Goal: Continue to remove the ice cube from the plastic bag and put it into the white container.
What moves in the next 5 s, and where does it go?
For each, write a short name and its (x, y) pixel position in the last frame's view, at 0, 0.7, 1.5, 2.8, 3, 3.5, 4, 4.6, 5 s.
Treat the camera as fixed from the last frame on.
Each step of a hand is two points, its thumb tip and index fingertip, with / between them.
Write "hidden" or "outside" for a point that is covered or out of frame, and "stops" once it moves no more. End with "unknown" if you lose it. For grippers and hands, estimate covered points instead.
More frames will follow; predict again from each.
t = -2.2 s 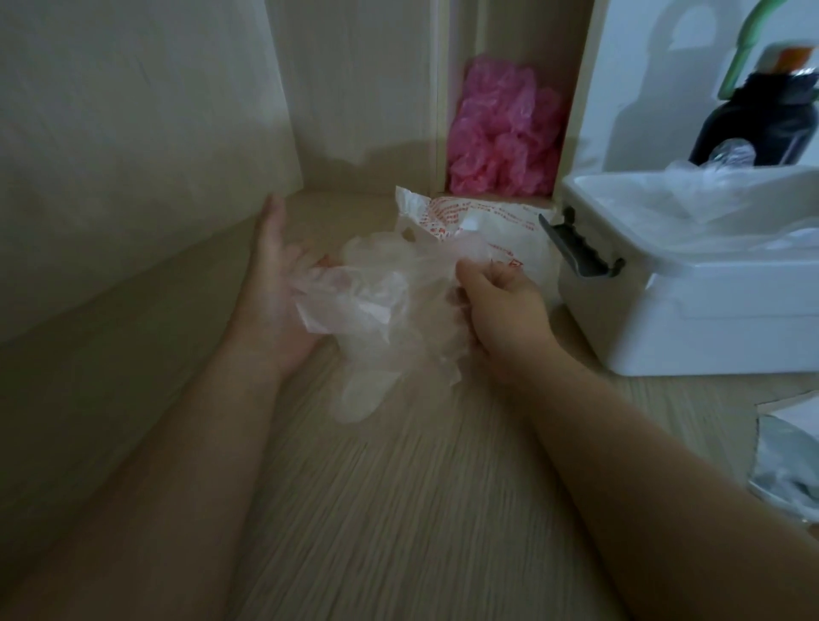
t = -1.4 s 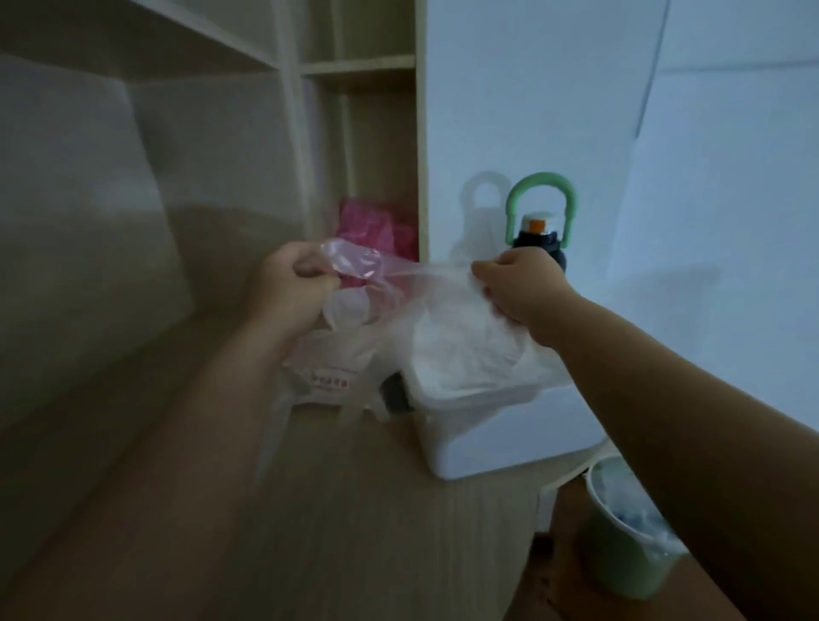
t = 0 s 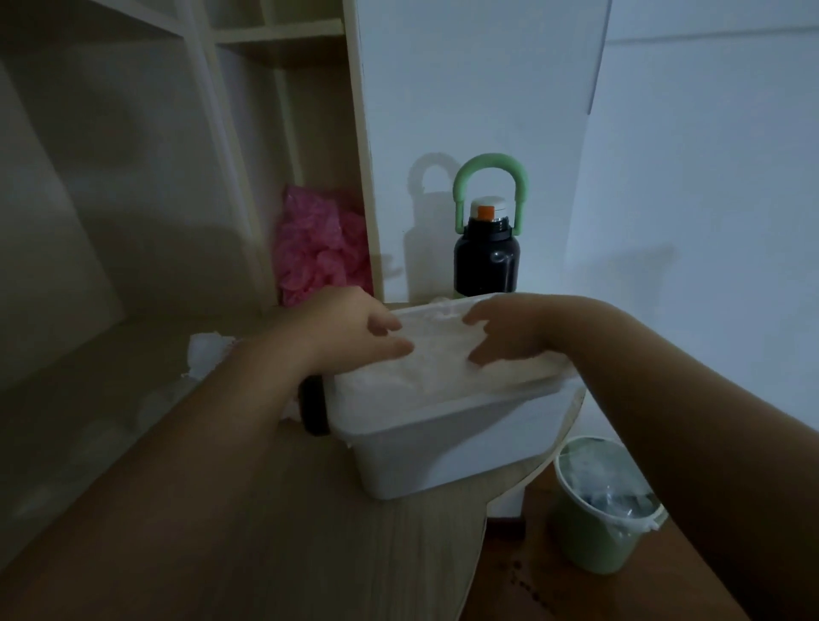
clear plastic glove: hidden hidden (162, 469) (134, 521) (127, 493) (217, 369) (346, 304) (459, 344) (444, 368)
left hand: (416, 343)/(404, 320) (178, 504)/(168, 506) (195, 486)/(159, 427) (93, 470)/(93, 476) (105, 451)/(105, 435) (245, 363)/(231, 325) (242, 260)/(259, 278) (428, 379)/(418, 325) (403, 397)/(415, 392)
right hand: (459, 362)/(456, 314) (183, 476)/(199, 436) (215, 452)/(204, 473) (205, 454)/(181, 479) (192, 430)/(177, 437) (253, 314)/(244, 316) (425, 282)/(428, 283) (493, 292)/(512, 248) (483, 391)/(456, 357)

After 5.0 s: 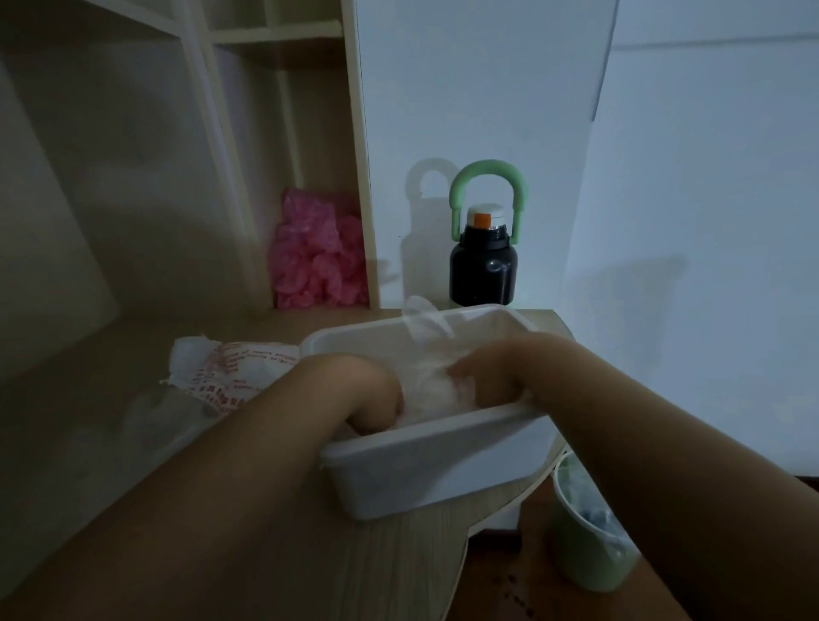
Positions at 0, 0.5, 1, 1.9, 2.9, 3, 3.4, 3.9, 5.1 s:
clear plastic glove: (431, 382) (392, 393) hidden hidden hidden hidden hidden hidden hidden
clear plastic glove: hidden hidden hidden (117, 468) (145, 471) (142, 467) (129, 495) (134, 482) (59, 460)
left hand: (387, 411)/(401, 405) (318, 322)/(324, 318) (126, 504)/(117, 491) (143, 487)/(136, 478) (143, 488)/(142, 478) (122, 475)/(122, 488) (117, 469)/(128, 481) (80, 461)/(90, 487) (39, 373)/(79, 384)
right hand: (471, 407)/(446, 369) (350, 330)/(366, 312) (181, 484)/(181, 470) (153, 485)/(161, 449) (185, 453)/(167, 469) (202, 441)/(198, 442) (170, 451)/(178, 445) (209, 438)/(194, 449) (130, 355)/(143, 374)

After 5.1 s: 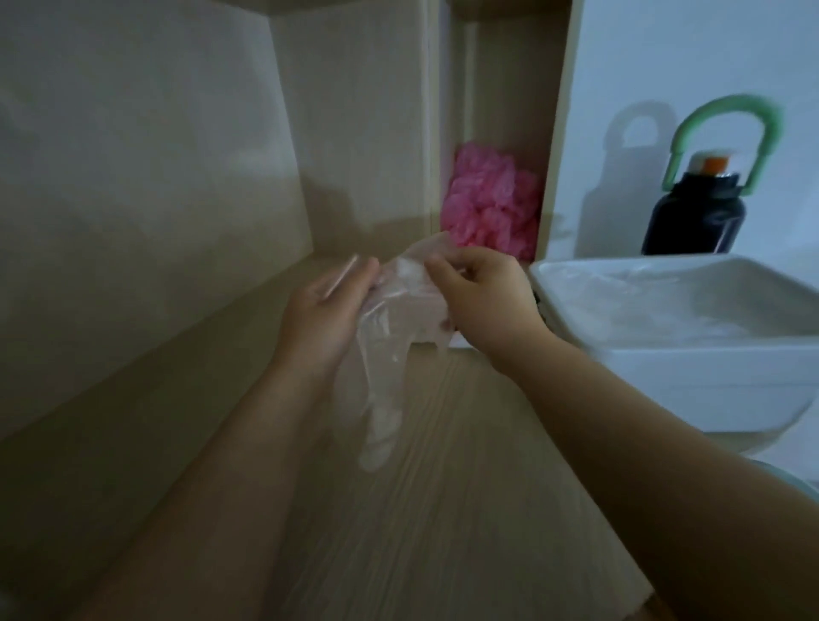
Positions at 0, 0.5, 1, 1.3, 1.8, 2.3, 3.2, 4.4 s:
clear plastic glove: (390, 320) (620, 290) (668, 311) (650, 327) (643, 319) hidden hidden hidden
clear plastic glove: hidden hidden hidden hidden hidden hidden (392, 353) (416, 333)
left hand: (380, 253)/(392, 270) (541, 186)/(513, 144) (660, 250)/(631, 274) (615, 342)/(604, 328) (609, 284)/(609, 254) (398, 344)/(387, 328) (373, 361)/(379, 330) (367, 377)/(373, 339)
right hand: (432, 250)/(429, 271) (687, 229)/(685, 247) (684, 248)/(682, 219) (682, 332)/(647, 301) (642, 269)/(636, 241) (430, 302)/(426, 300) (420, 363)/(415, 339) (452, 330)/(436, 324)

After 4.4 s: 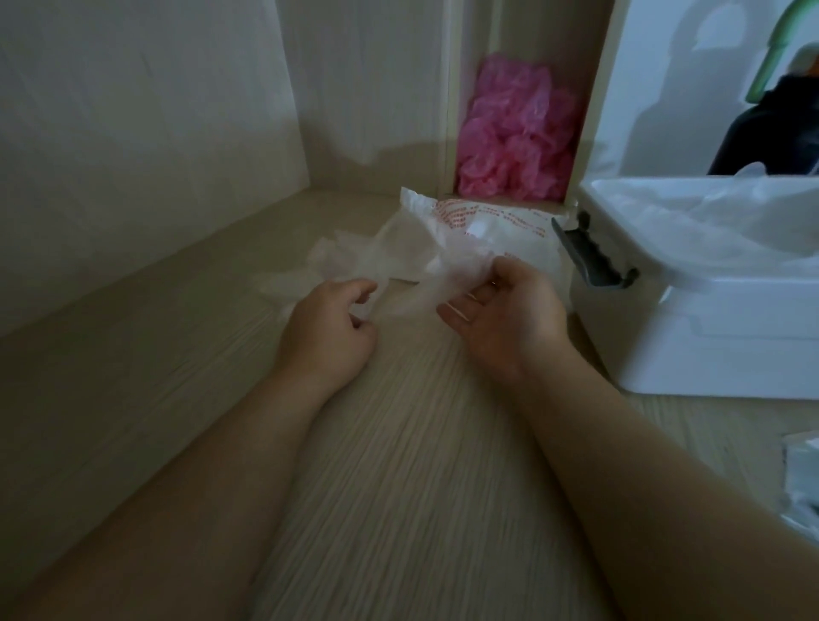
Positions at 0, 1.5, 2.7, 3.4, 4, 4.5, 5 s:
clear plastic glove: (429, 266) (414, 308) (509, 185) (783, 221) (732, 262) (726, 239) hidden
left hand: (366, 318)/(375, 273) (306, 240)/(194, 215) (473, 152)/outside (740, 256)/(721, 225) (666, 275)/(665, 277) (636, 136)/(617, 106) (360, 336)/(344, 329)
right hand: (475, 262)/(454, 253) (484, 271)/(469, 293) (531, 47)/(528, 113) outside (798, 292)/(748, 266) (685, 125)/(678, 138) (385, 307)/(386, 289)

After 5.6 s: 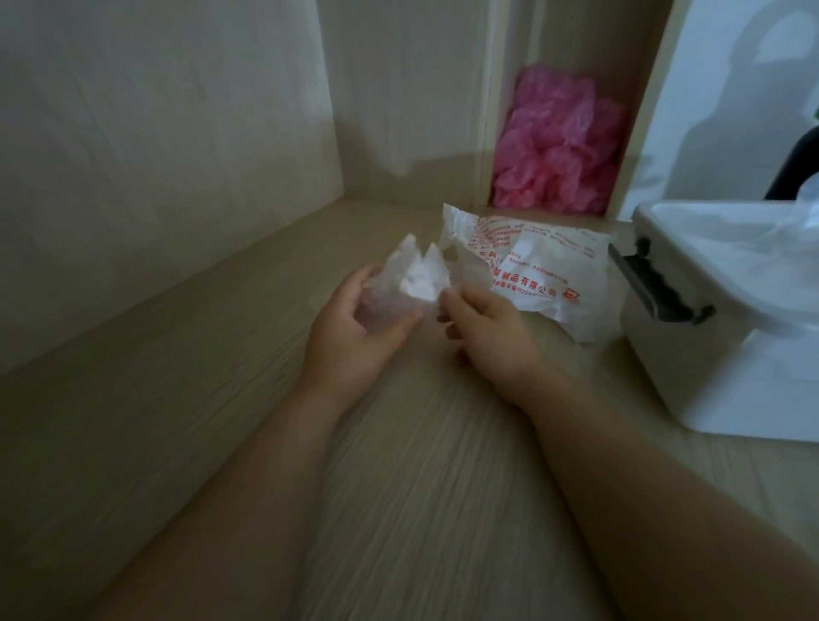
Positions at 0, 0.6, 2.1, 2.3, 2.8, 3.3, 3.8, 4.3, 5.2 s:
clear plastic glove: (407, 282) (420, 281) (431, 314) (429, 300) (434, 304) (531, 145) outside outside outside
clear plastic glove: hidden hidden (406, 397) (402, 390) (402, 393) (405, 365) (413, 353) (422, 340) (422, 340)
left hand: (418, 310)/(385, 269) (363, 285)/(361, 280) (403, 292)/(411, 293) (407, 289)/(415, 296) (400, 279)/(416, 310) (437, 134)/(437, 159) (600, 98)/(591, 111) outside/(808, 282) (746, 204)/(757, 197)
right hand: (442, 289)/(437, 314) (502, 273)/(486, 286) (477, 256)/(485, 287) (431, 287)/(418, 304) (477, 266)/(465, 297) (586, 110)/(625, 86) outside outside outside

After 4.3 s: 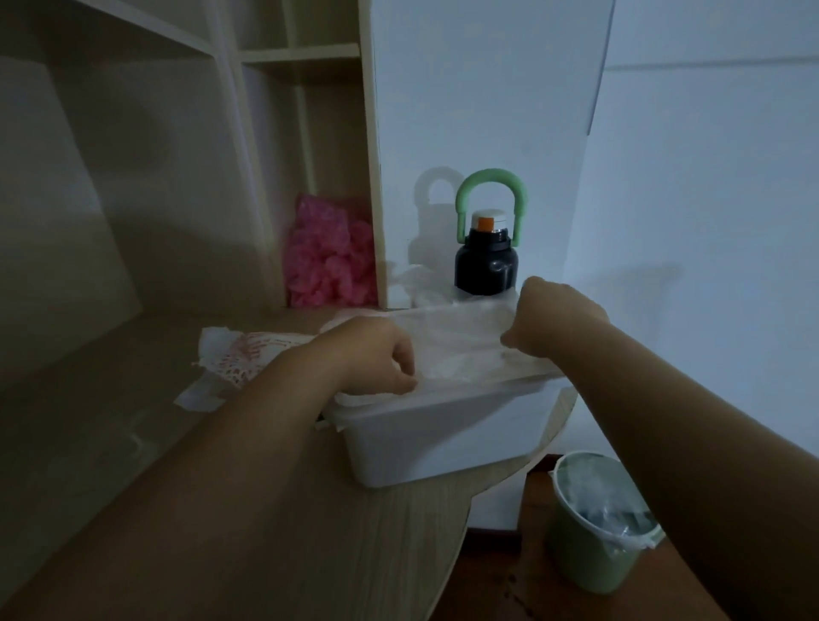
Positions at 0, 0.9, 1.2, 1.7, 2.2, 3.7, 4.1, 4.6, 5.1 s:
clear plastic glove: (454, 343) (421, 363) hidden hidden hidden hidden hidden hidden hidden
clear plastic glove: (134, 442) (134, 442) (134, 442) (107, 494) (174, 348) (422, 344) (462, 352) (433, 363) (433, 363)
left hand: (416, 374)/(418, 366) (361, 327)/(374, 319) (192, 393)/(199, 387) (118, 488)/(122, 493) (162, 364)/(153, 374) (376, 254)/(384, 250) (411, 382)/(438, 362) (407, 357)/(424, 347) (191, 395)/(199, 383)
right hand: (514, 326)/(526, 309) (422, 319)/(429, 295) (225, 334)/(234, 339) (94, 539)/(128, 480) (220, 320)/(254, 307) (499, 287)/(507, 298) (464, 312)/(482, 314) (450, 348)/(457, 322) (178, 363)/(183, 352)

